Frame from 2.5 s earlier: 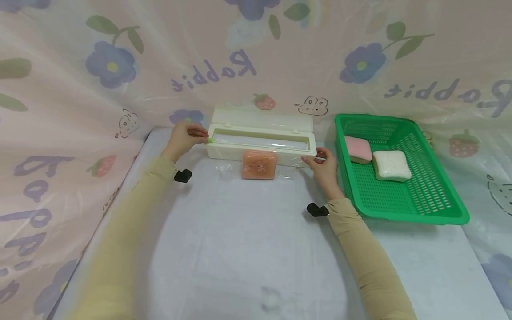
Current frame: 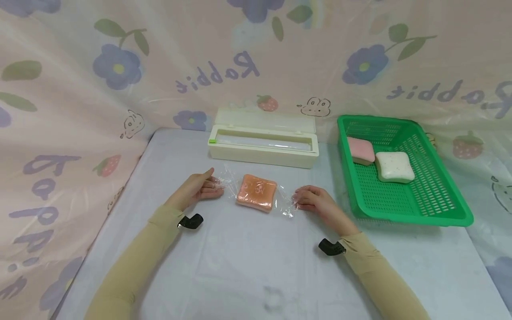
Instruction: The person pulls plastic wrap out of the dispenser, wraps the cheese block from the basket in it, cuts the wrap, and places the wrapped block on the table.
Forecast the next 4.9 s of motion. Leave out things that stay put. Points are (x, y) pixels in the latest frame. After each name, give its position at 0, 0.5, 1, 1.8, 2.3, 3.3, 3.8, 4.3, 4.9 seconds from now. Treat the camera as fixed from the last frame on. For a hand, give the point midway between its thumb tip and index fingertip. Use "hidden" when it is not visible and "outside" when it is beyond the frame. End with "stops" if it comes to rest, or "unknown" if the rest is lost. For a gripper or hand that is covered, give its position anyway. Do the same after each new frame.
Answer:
left hand: (217, 176) (232, 197) (236, 186) (249, 187) stops
right hand: (300, 194) (287, 176) (289, 194) (278, 219) (260, 224) (261, 204) (264, 194) (263, 211) (256, 213)

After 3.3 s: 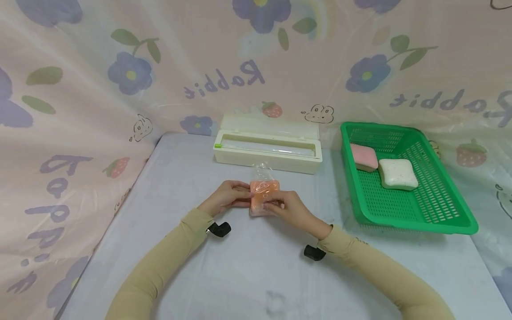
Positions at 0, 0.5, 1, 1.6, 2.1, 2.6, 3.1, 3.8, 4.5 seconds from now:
left hand: (253, 193) (254, 193) (253, 190) (253, 191) (251, 187) (251, 176) (248, 193) (256, 162) (251, 178)
right hand: (265, 207) (268, 198) (267, 214) (260, 216) (273, 196) (292, 211) (298, 189) (301, 204) (293, 189)

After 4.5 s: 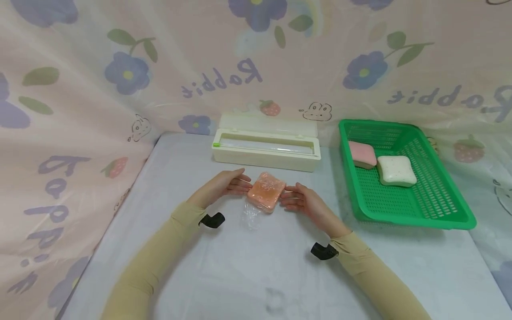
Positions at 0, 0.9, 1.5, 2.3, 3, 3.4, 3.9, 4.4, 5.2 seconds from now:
pink and orange cheese block: (266, 192) (266, 191) (267, 191) (266, 190) (267, 191) (267, 192) (267, 191) (268, 190) (246, 186)
clear plastic wrap sheet: (264, 196) (266, 196) (267, 195) (266, 192) (267, 191) (267, 192) (267, 191) (268, 190) (246, 186)
left hand: (250, 177) (252, 186) (255, 187) (255, 188) (257, 190) (256, 190) (256, 189) (256, 186) (235, 185)
right hand: (291, 188) (288, 207) (265, 223) (268, 205) (273, 191) (276, 192) (262, 208) (267, 195) (258, 185)

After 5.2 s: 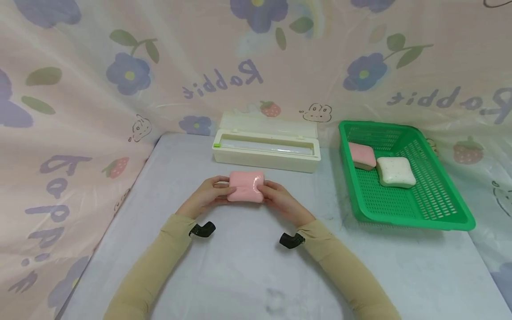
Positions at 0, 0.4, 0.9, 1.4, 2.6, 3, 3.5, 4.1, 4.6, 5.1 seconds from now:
pink and orange cheese block: (246, 187) (210, 179) (195, 175) stops
clear plastic wrap sheet: (246, 187) (210, 179) (195, 175) stops
left hand: (235, 185) (197, 179) (181, 174) (195, 154) (244, 144) (241, 147) (243, 143) (238, 140) (236, 138) (235, 129)
right hand: (258, 185) (232, 182) (216, 179) (249, 172) (302, 151) (300, 154) (301, 148) (303, 147) (307, 142) (313, 133)

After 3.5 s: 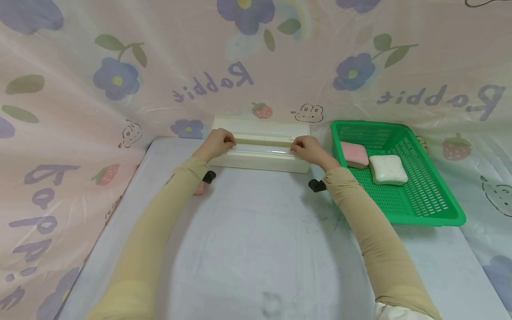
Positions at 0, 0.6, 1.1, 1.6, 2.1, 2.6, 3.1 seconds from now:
clear plastic wrap sheet: (262, 148) (261, 146) (262, 145) (262, 140) (264, 133) (265, 125) (265, 118)
left hand: (236, 145) (231, 142) (229, 140) (227, 132) (224, 115) (220, 96) (218, 81)
right hand: (294, 148) (296, 148) (299, 143) (305, 133) (313, 117) (321, 102) (330, 91)

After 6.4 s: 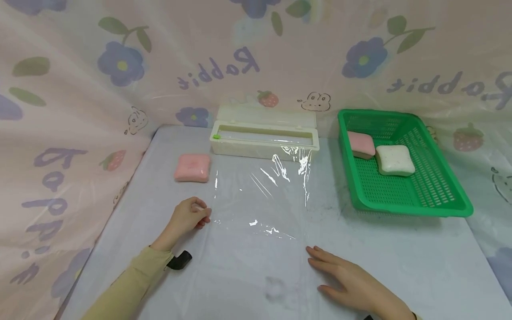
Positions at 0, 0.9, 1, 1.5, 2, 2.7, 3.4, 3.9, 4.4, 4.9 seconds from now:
pink cheese block: (361, 145) (361, 145) (361, 145) (361, 145) (361, 145) (368, 135) (376, 124) (338, 128) (286, 165) (261, 192)
right hand: (318, 275) (366, 190) (375, 177) (390, 140) (383, 140) unknown

